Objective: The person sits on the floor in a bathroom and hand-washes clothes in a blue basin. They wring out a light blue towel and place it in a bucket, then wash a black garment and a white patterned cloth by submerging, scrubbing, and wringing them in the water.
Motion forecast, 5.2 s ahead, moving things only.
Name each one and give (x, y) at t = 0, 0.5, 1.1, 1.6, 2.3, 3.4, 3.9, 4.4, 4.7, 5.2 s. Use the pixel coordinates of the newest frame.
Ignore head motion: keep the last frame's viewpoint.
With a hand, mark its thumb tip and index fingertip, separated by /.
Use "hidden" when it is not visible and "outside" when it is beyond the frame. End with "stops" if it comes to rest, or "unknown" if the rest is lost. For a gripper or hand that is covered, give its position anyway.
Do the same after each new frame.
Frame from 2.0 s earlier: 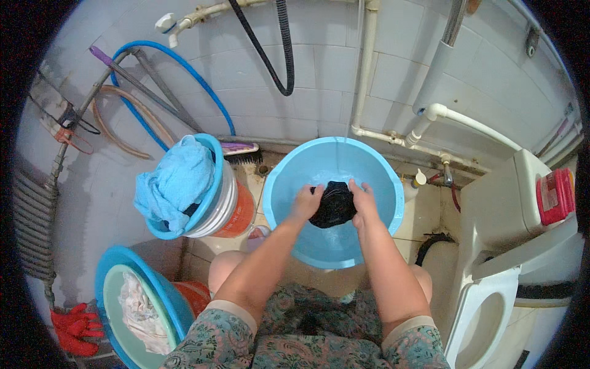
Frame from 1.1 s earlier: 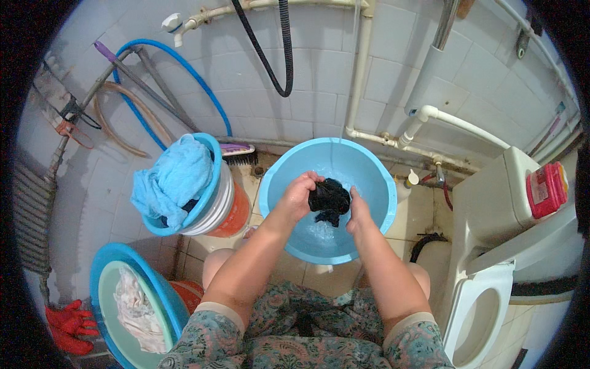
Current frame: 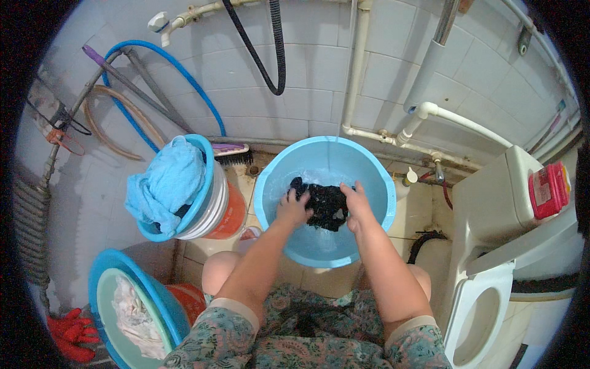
black garment: (323, 205) (322, 200) (317, 201) (313, 203) (140, 208) (157, 224) (162, 218) (149, 229) stops
white patterned cloth: (137, 316) (137, 316) (137, 316) (137, 316) (137, 316) (137, 316) (137, 316) (146, 318) (113, 315) (63, 261)
left hand: (312, 211)/(305, 200) (314, 195)/(320, 188) (307, 168)/(315, 175) (310, 176)/(311, 184) (112, 186)/(123, 186) (158, 221)/(152, 214) (172, 225)/(168, 225) (147, 320)/(126, 294) (91, 322)/(79, 313) unknown
right hand: (342, 184)/(355, 184) (348, 187)/(351, 190) (328, 179)/(320, 183) (320, 186)/(309, 192) (303, 184)/(303, 181) (297, 192)/(294, 189) (299, 189)/(296, 188) (300, 193)/(297, 192) (305, 200)/(302, 198) (293, 205)/(288, 201)

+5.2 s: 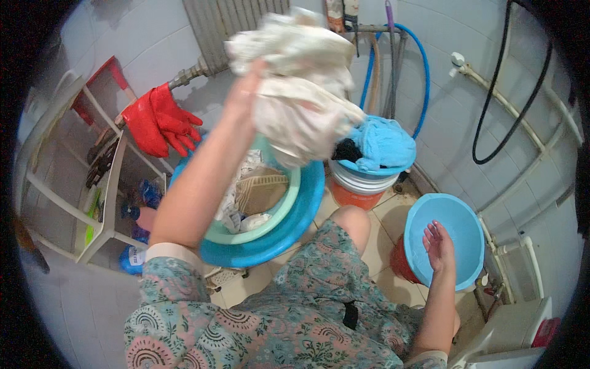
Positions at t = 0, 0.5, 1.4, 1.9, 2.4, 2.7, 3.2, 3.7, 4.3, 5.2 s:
white patterned cloth: (300, 88) (457, 222) (449, 239) (440, 243) (435, 240) (435, 241) (444, 239) (466, 223) (438, 235) (466, 227)
left hand: (262, 60)/(278, 60) (451, 195)/(452, 192) (443, 221)/(445, 206) (441, 222)/(445, 213) (437, 216)/(441, 204) (435, 224)/(439, 210) (430, 226)/(430, 218) (452, 198)/(452, 197) (436, 214)/(438, 196) (432, 213)/(431, 205)
right hand: (441, 225)/(434, 221) (477, 240)/(475, 234) (410, 266)/(423, 249) (453, 244)/(448, 243) (424, 259)/(444, 238) (416, 265)/(423, 246) (468, 242)/(468, 236) (531, 212)/(526, 211) (409, 267)/(425, 256) (491, 233)/(498, 224)

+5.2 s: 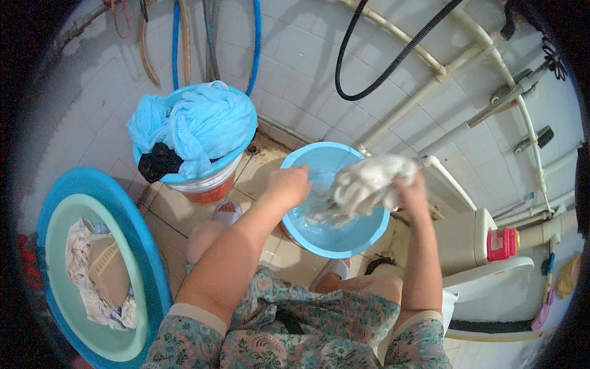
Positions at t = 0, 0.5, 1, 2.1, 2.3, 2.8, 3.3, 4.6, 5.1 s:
white patterned cloth: (363, 187) (324, 194) (328, 203) (349, 197) (327, 208) (330, 202) (326, 202) (341, 183) (362, 209)
left hand: (309, 182)/(304, 171) (315, 192)/(308, 183) (312, 192)/(306, 183) (326, 175)/(316, 179) (321, 159)/(344, 177) (339, 186)/(344, 183) (320, 181)/(308, 162) (314, 156)/(321, 155) (346, 178)/(361, 183)
right hand: (397, 180)/(401, 165) (312, 235)/(310, 205) (342, 192)/(338, 191) (355, 196)/(357, 187) (333, 226)/(337, 210) (342, 194)/(351, 183) (318, 243)/(328, 207) (373, 191)/(357, 184) (376, 187)/(362, 180)

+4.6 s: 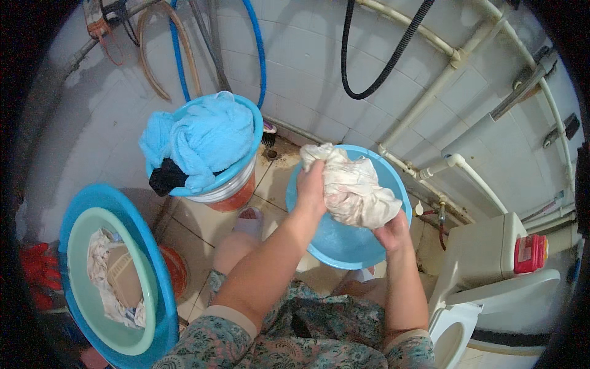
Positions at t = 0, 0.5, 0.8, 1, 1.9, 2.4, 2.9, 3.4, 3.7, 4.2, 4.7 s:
white patterned cloth: (355, 189) (377, 217) (379, 207) (370, 204) (360, 195) (337, 209) (345, 209) (357, 210) (342, 205) (346, 202) (366, 203)
left hand: (325, 161)/(334, 160) (358, 184)/(375, 189) (349, 176)/(356, 184) (343, 173)/(369, 187) (351, 182)/(342, 171) (343, 180)/(334, 170) (342, 184)/(339, 175) (344, 185)/(343, 179) (330, 159)/(335, 159) (327, 157)/(328, 157) (269, 120)/(286, 120)
right hand: (390, 196)/(373, 189) (393, 192)/(378, 185) (407, 190)/(400, 185) (388, 197)/(392, 198) (384, 190)/(376, 186) (326, 242)/(338, 215) (359, 204)/(357, 201) (401, 199)/(387, 195) (403, 200)/(399, 196) (374, 195)/(367, 189) (419, 188)/(412, 188)

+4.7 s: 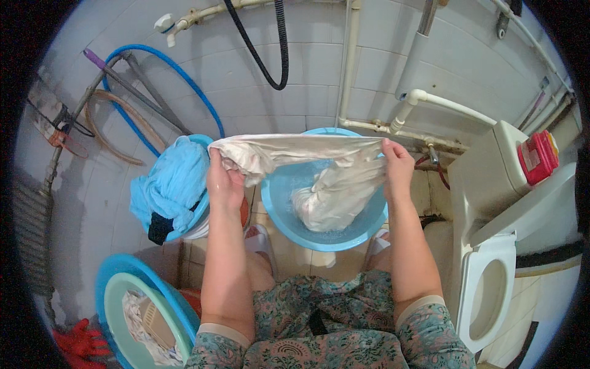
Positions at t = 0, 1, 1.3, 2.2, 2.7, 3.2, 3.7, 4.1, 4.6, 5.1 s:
white patterned cloth: (332, 180) (332, 192) (354, 183) (333, 184) (309, 184) (333, 183) (342, 189) (344, 186) (331, 194) (317, 196)
left hand: (211, 147)/(228, 140) (282, 173)/(275, 147) (313, 203)/(313, 176) (267, 146)/(290, 140) (240, 147)/(259, 129) (276, 150)/(279, 142) (292, 171)/(290, 156) (311, 181)/(310, 172) (285, 157)/(296, 157) (293, 159)/(308, 159)
right hand: (383, 141)/(379, 144) (348, 215)/(350, 207) (389, 148)/(380, 139) (393, 162)/(401, 146) (336, 188)/(340, 181) (398, 140)/(389, 138) (389, 143)/(370, 142) (396, 148)/(378, 146) (381, 189)/(373, 166) (327, 194)/(331, 187)

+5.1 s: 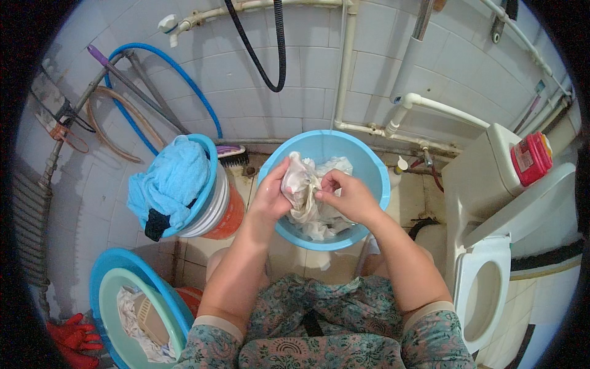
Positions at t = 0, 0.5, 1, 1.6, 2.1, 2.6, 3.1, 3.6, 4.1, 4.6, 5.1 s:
left hand: (288, 159)/(303, 159) (321, 202)/(317, 191) (316, 184)/(320, 186) (318, 181)/(318, 183) (322, 185)/(323, 189) (320, 182)/(319, 184) (317, 177)/(317, 180) (311, 175)/(316, 177) (312, 176)/(319, 182) stops
right hand: (321, 193)/(325, 187) (331, 201)/(332, 197) (325, 194)/(331, 182) (328, 188)/(331, 182) (326, 191)/(331, 185) (325, 193)/(328, 186) (324, 184)/(323, 185) (320, 189)/(321, 182) (324, 192)/(323, 183) (324, 191)/(320, 187) (321, 198)/(319, 190)

